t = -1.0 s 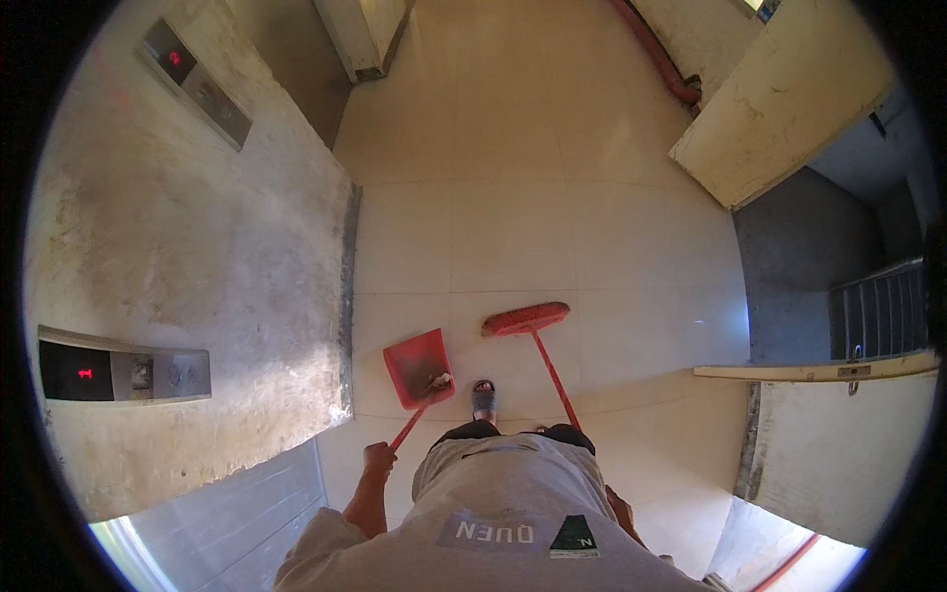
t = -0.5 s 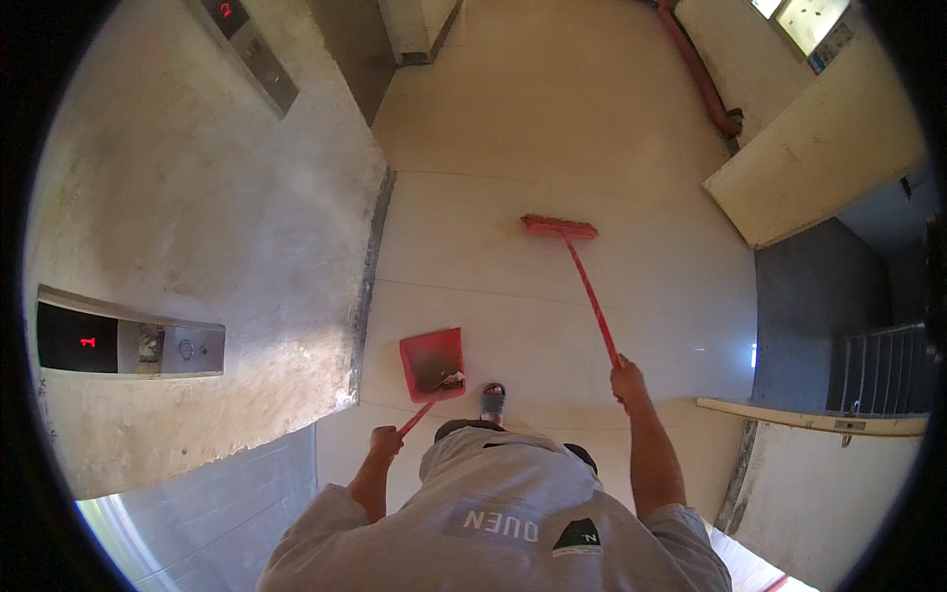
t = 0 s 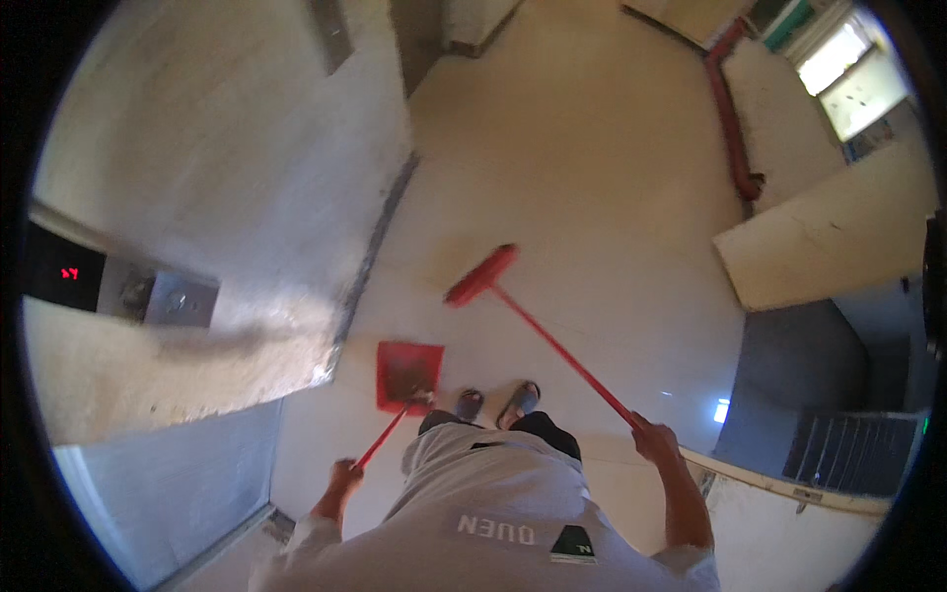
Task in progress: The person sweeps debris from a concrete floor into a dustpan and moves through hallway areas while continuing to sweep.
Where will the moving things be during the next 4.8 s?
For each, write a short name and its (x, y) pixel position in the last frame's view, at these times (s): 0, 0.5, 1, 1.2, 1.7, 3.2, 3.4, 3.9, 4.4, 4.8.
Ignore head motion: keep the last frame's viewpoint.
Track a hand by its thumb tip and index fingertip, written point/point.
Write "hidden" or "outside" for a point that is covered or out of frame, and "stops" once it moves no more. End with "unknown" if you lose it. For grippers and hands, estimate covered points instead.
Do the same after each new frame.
red broom: (482, 275) (371, 347) (481, 253) (557, 210) (457, 188) (546, 163) (508, 159) (578, 188) (581, 260) (597, 220)
red long-handled dustpan: (408, 377) (396, 431) (416, 407) (429, 368) (431, 315) (429, 252) (435, 235) (452, 205) (494, 187) (498, 191)
left hand: (359, 466)/(359, 468) (364, 534)/(364, 532) (415, 517)/(419, 517) (423, 483)/(432, 484) (413, 432)/(415, 433) (385, 342)/(387, 346) (374, 328)/(378, 334) (387, 268)/(390, 277) (424, 223)/(426, 229) (434, 221)/(434, 228)
right hand: (634, 430)/(634, 412) (540, 333)/(523, 326) (674, 254)/(658, 243) (729, 232)/(717, 221) (663, 196)/(649, 187) (708, 203)/(701, 196) (683, 215)/(673, 206) (708, 305)/(707, 295) (606, 452)/(613, 448) (602, 380)/(608, 378)

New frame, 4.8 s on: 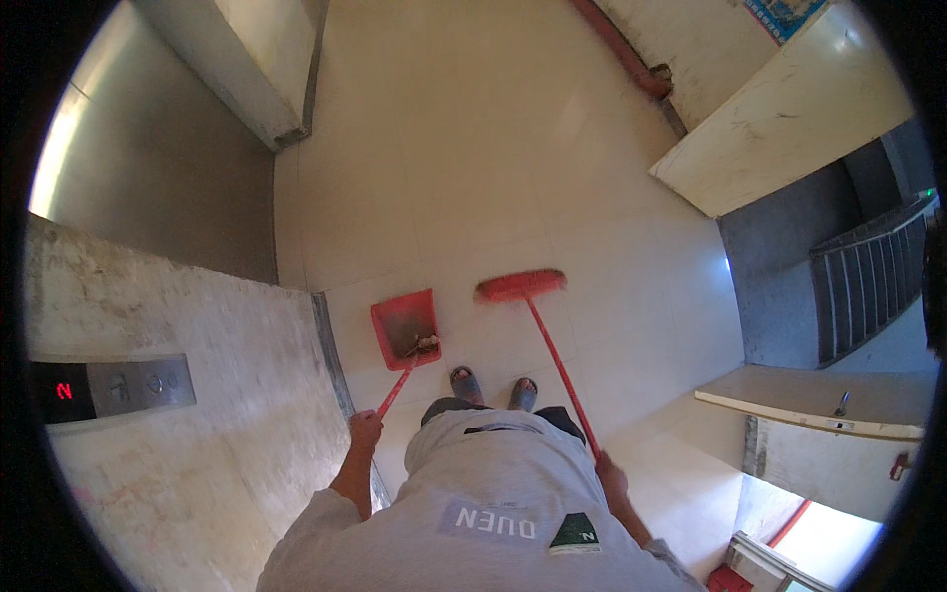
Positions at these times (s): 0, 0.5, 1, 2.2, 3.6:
red broom: (522, 286) (519, 206) (551, 319) (660, 438) (668, 318)
red long-handled dustpan: (407, 330) (416, 324) (432, 322) (521, 309) (533, 283)
left hand: (374, 412)/(380, 419) (379, 416)/(383, 422) (380, 400)/(382, 403) (428, 348)/(429, 362) (462, 321)/(463, 331)
right hand: (595, 464)/(601, 453) (602, 376)/(605, 369) (590, 513)/(595, 502) outside (623, 538)/(632, 523)

